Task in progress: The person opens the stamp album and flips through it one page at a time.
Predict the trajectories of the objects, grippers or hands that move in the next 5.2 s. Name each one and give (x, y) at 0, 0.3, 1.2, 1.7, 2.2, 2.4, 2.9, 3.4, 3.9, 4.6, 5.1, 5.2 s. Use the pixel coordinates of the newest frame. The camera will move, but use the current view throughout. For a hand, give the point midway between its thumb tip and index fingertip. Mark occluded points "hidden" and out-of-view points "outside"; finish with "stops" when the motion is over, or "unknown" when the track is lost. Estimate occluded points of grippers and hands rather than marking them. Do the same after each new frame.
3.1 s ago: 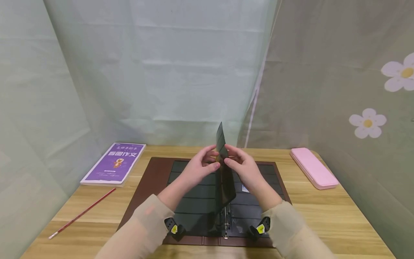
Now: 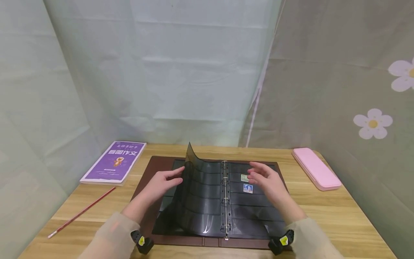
left hand: (176, 174) (171, 175) (160, 179) (161, 185) (162, 192) (162, 193) (162, 194) (162, 195) stops
right hand: (243, 168) (249, 171) (260, 178) (265, 182) (265, 188) (265, 189) (265, 193) (270, 194) (277, 196) stops

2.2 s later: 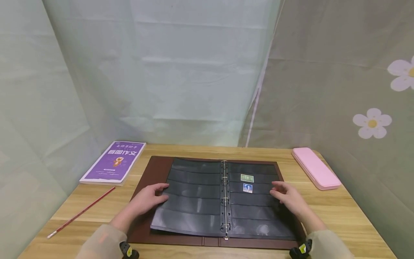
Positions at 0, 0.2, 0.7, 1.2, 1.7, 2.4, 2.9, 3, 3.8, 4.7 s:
right hand: (265, 187) (264, 189) (265, 193) (269, 193) (276, 195) (277, 194) (277, 193) (278, 193) (280, 190) (279, 188)

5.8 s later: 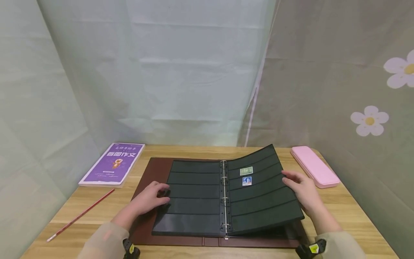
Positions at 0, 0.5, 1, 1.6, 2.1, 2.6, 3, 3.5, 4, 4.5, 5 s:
black album page with green and blue stamps: (260, 191) (259, 188) (257, 185) (252, 182) (247, 178) (242, 178) (235, 177) (232, 177) (223, 179) (220, 180) (214, 182)
left hand: (162, 194) (166, 186) (172, 180) (183, 168) (189, 160) (196, 153) (205, 152) (211, 154) (213, 154) (213, 154) (204, 154)
right hand: (276, 174) (273, 169) (268, 163) (258, 155) (251, 150) (238, 148) (228, 150) (225, 151) (219, 156) (214, 159) (212, 165)

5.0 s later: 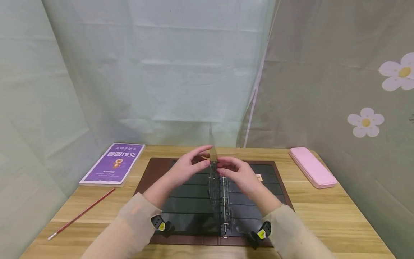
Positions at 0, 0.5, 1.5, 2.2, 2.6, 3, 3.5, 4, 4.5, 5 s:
black album page with green and blue stamps: (214, 181) (210, 184) (203, 190) (199, 192) (194, 193) (192, 193) (190, 193) stops
left hand: (204, 154) (197, 158) (187, 165) (180, 173) (170, 176) (164, 178) (159, 181) (158, 186) (158, 190) (158, 193)
right hand: (212, 165) (223, 166) (239, 170) (249, 175) (255, 178) (260, 179) (263, 179) (266, 183) (267, 185) (269, 191)

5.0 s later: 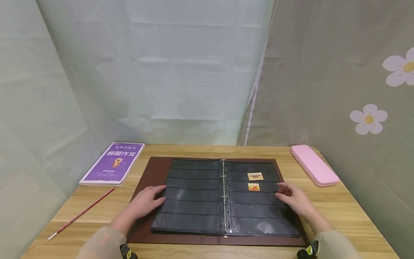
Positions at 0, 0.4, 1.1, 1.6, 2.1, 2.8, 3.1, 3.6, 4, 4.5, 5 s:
black album page with orange stamps: (257, 197) (257, 197) (257, 197) (258, 196) (259, 195) (261, 191) (261, 189) (260, 186) (257, 182) (254, 180) (248, 178)
left hand: (158, 193) (158, 194) (158, 196) (159, 195) (160, 192) (162, 188) (163, 186) (164, 183) (171, 179) (184, 172) (189, 163)
right hand: (270, 190) (272, 192) (276, 193) (275, 190) (274, 184) (275, 177) (273, 172) (268, 164) (265, 158) (258, 155) (249, 153)

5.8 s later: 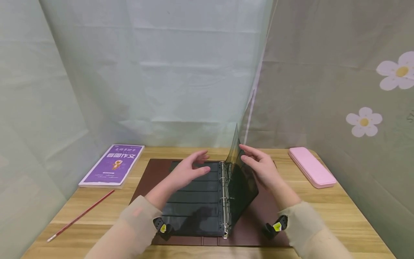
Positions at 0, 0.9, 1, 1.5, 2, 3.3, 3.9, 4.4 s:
black album page with orange stamps: (239, 178) (233, 179) (232, 179) (228, 180) (224, 180) (215, 176) (211, 177) (203, 178)
left hand: (202, 159) (215, 155) (217, 155) (219, 154) (217, 154) (205, 161) (202, 159) (187, 158)
right hand: (234, 152) (221, 151) (220, 151) (218, 151) (219, 155) (237, 162) (241, 163) (247, 171)

